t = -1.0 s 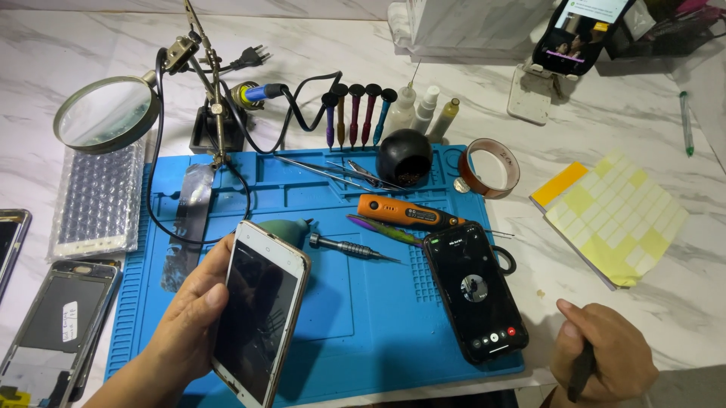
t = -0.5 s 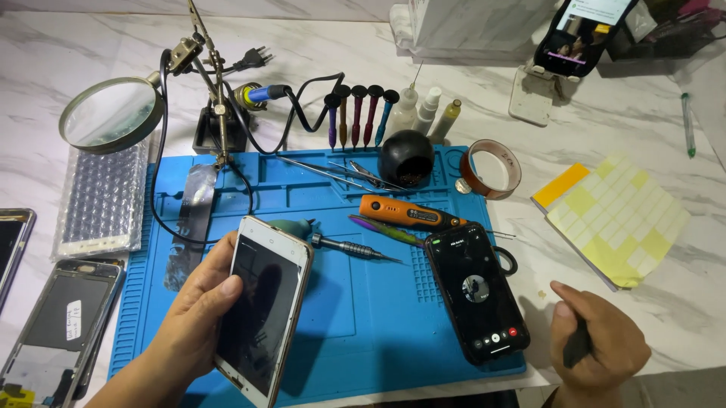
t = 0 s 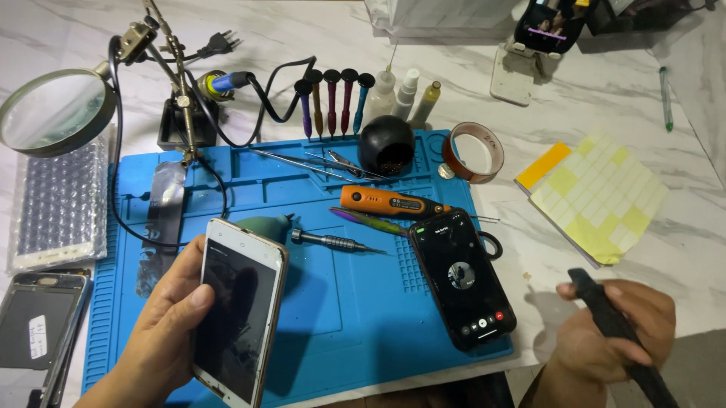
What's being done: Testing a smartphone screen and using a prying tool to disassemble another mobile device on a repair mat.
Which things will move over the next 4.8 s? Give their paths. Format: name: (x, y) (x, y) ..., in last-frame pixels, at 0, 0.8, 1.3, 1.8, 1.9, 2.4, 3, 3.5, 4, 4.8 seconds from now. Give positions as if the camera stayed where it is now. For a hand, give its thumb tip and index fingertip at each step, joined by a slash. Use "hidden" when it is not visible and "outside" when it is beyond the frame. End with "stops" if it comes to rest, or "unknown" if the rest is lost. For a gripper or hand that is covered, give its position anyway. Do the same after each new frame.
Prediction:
white smartphone: (238, 313) (302, 323) (308, 324) (299, 320) (300, 320) (293, 325) (295, 342) (293, 344) (308, 343) (299, 375)
black prying tool: (618, 334) (574, 306) (570, 303) (590, 332) (598, 337) (609, 361) (601, 354) (603, 360) (604, 356) (436, 393)
left hand: (209, 290)/(241, 249) (299, 313)/(310, 285) (304, 321)/(320, 284) (300, 309)/(312, 271) (301, 309)/(313, 274) (299, 313)/(313, 290) (303, 327)/(324, 305) (305, 324)/(319, 310) (318, 342)/(326, 299) (315, 394)/(303, 344)
right hand: (632, 355)/(618, 295) (545, 261)/(554, 258) (547, 261)/(558, 256) (567, 278)/(584, 281) (550, 290)/(570, 289) (611, 348)/(580, 330) (618, 352)/(594, 333) (616, 352)/(593, 333) (594, 335)/(611, 329) (381, 378)/(382, 361)

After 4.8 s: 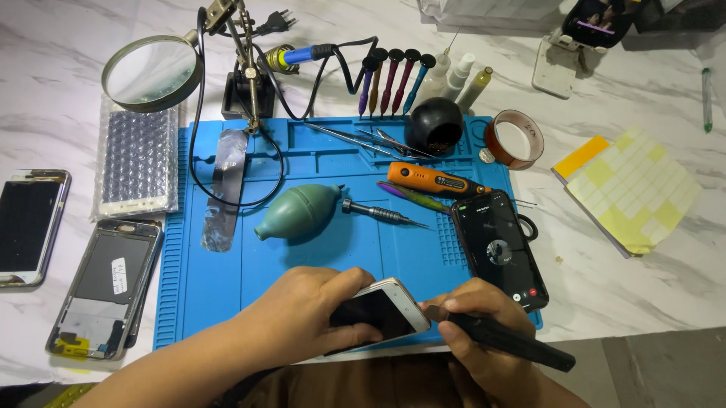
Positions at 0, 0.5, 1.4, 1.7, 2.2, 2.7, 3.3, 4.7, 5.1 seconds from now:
white smartphone: (363, 320) (365, 326) (357, 311) (360, 313) (360, 312) (364, 311) (354, 304) stops
black prying tool: (497, 335) (505, 344) (447, 364) (447, 363) (434, 352) (427, 361) (534, 381) (579, 301) (577, 300)
left hand: (377, 336)/(366, 293) (381, 341)/(369, 298) (378, 327)/(361, 292) (378, 327)/(359, 295) (378, 327)/(361, 302) (380, 325)/(355, 304) (368, 315)/(352, 275) (366, 313)/(352, 267) (366, 313)/(352, 268)
right hand: (444, 323)/(445, 308) (446, 331)/(448, 314) (420, 327)/(422, 319) (420, 325)/(420, 317) (417, 320)/(411, 324) (416, 314)/(412, 320) (521, 346)/(513, 344) (543, 296)/(542, 272) (540, 296)/(540, 271)

